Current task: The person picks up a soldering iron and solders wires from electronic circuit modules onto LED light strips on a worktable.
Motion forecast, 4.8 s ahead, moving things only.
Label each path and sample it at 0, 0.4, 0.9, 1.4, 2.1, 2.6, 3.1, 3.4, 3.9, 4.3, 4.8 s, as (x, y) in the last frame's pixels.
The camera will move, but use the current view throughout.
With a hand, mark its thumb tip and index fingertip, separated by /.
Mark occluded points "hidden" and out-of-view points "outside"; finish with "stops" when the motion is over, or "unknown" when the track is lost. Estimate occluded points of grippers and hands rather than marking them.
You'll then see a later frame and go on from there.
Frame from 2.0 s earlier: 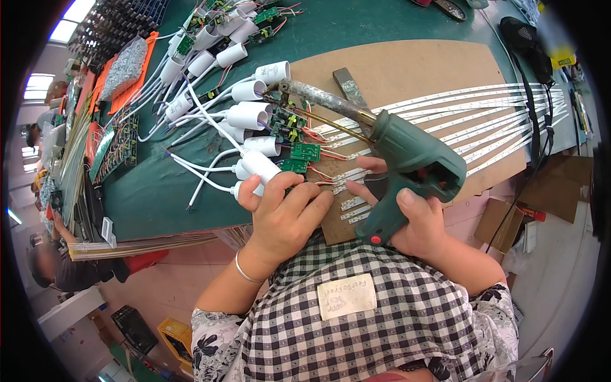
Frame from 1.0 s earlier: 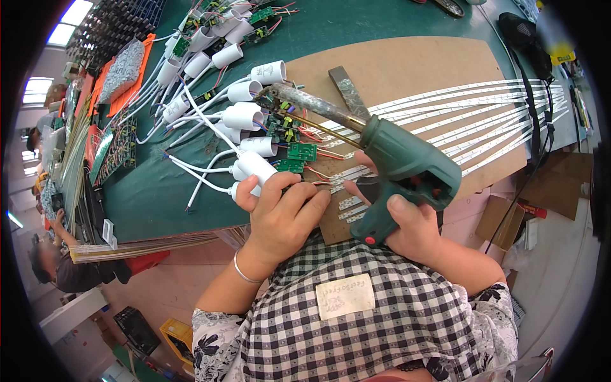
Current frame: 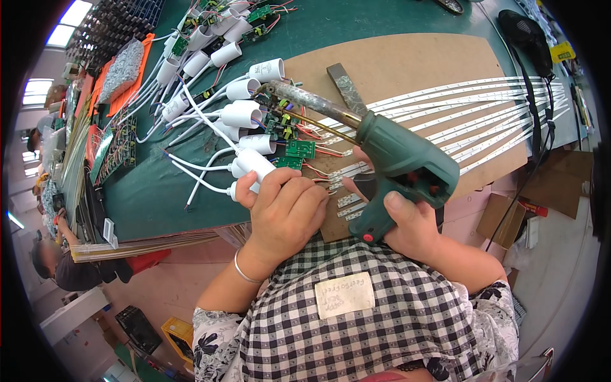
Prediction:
green soldering gun: (386, 143) (383, 143) (383, 143) (381, 145) (446, 234) (433, 234) (445, 229) (446, 231) (454, 221) (539, 90) (477, 37)
right hand: (383, 195)/(373, 142) (383, 193)/(373, 142) (380, 193)/(372, 143) (379, 195)/(369, 147) (432, 258)/(431, 228) (422, 257)/(429, 223) (427, 254)/(431, 223) (437, 249)/(432, 227) (443, 245)/(436, 218) (543, 117)/(517, 88) (492, 36)/(472, 32)

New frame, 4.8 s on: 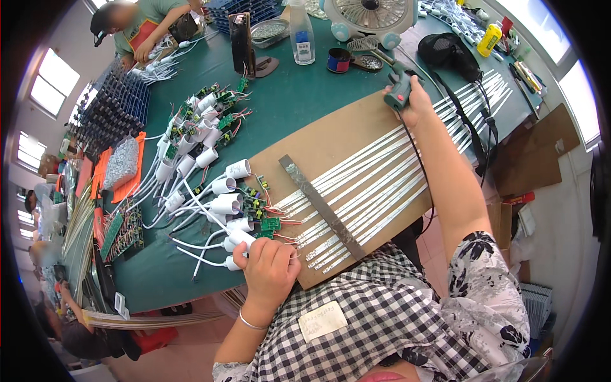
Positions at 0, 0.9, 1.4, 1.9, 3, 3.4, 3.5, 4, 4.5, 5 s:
right hand: (413, 72)/(396, 77) (427, 373)/(419, 371) (424, 381)/(406, 361) (414, 381)/(399, 364) (395, 361)/(387, 361) (414, 367)/(416, 376) (416, 365)/(417, 373) (430, 353)/(422, 358) (433, 357)/(420, 355) (423, 359)/(418, 355)

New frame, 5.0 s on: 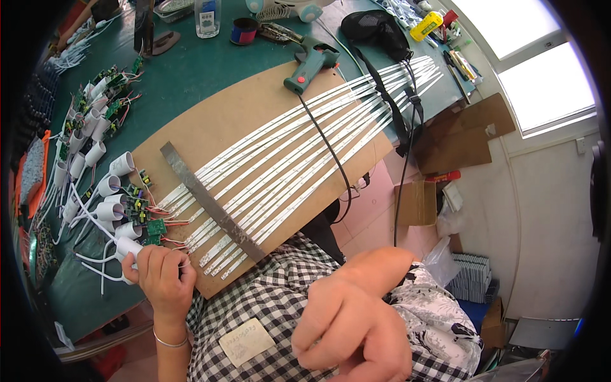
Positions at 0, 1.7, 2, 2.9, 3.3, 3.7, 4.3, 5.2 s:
green soldering gun: (316, 54) (316, 54) (316, 54) (316, 54) (316, 54) (319, 59) (380, 59) (335, 227)
white socket with circuit module and wires: (129, 248) hidden (135, 249) (140, 249) (142, 249) (157, 240) stops
right hand: outside/(350, 381) (284, 213)/(277, 208) (288, 210)/(272, 206) (325, 176)/(321, 194) (342, 72)/(347, 68) (302, 60)/(337, 53) (388, 59)/(383, 62) (341, 267)/(321, 232)

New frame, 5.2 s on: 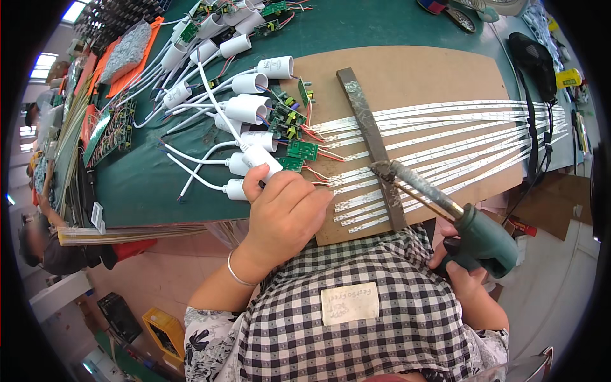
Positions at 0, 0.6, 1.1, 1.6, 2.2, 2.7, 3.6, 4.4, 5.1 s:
green soldering gun: (476, 232) (440, 245) (431, 245) (441, 249) (460, 230) (464, 225) (469, 215) (471, 221) (473, 234)
white socket with circuit module and wires: (262, 159) (263, 159) (264, 158) (266, 158) (275, 157) (266, 155) (251, 148) stops
white socket with circuit module and wires: (177, 95) (177, 95) (177, 95) (177, 95) (177, 95) (177, 95) (175, 99) (121, 96) (246, 153)
right hand: (447, 267)/(445, 226) (427, 265)/(424, 245) (418, 272)/(418, 250) (425, 271)/(425, 239) (433, 254)/(435, 219) (438, 248)/(437, 213) (439, 243)/(438, 210) (441, 249)/(448, 212) (441, 259)/(442, 228)

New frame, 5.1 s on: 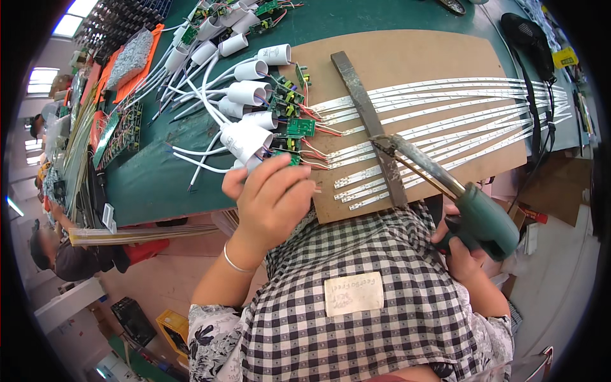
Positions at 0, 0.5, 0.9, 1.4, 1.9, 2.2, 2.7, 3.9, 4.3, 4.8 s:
green soldering gun: (477, 210) (452, 238) (446, 236) (436, 231) (432, 228) (431, 227) (433, 230) (427, 238) (468, 176) (421, 129)
white socket with circuit module and wires: (247, 141) (254, 167) (255, 165) (255, 165) (255, 165) (254, 165) (254, 165) (254, 164) (257, 163) (261, 160)
left hand: (306, 186)/(307, 185) (319, 197)/(327, 190) (321, 193)/(325, 188) (321, 196)/(325, 188) (322, 196)/(326, 191) (323, 196)/(326, 190) (321, 196)/(325, 190) (321, 195)/(325, 189) (322, 197)/(326, 187) (329, 190)/(333, 183)
right hand: (448, 241)/(447, 209) (437, 254)/(436, 238) (434, 251)/(431, 236) (429, 250)/(424, 236) (428, 248)/(422, 232) (426, 251)/(420, 237) (427, 254)/(421, 237) (425, 253)/(424, 235) (439, 221)/(434, 173) (409, 184)/(407, 129)

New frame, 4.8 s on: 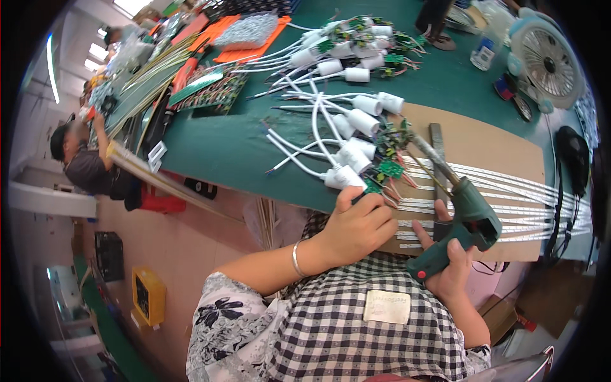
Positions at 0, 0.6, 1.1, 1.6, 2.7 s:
green soldering gun: (471, 204) (470, 200) (475, 201) (471, 200) (470, 285)
left hand: (384, 227)/(389, 222) (383, 228)/(385, 227) (390, 234)/(394, 234) (391, 235)/(392, 232) (381, 234)/(385, 228)
right hand: (450, 241)/(460, 201) (451, 237)/(463, 198) (458, 234)/(464, 198) (455, 233)/(464, 198) (457, 301)/(456, 278)

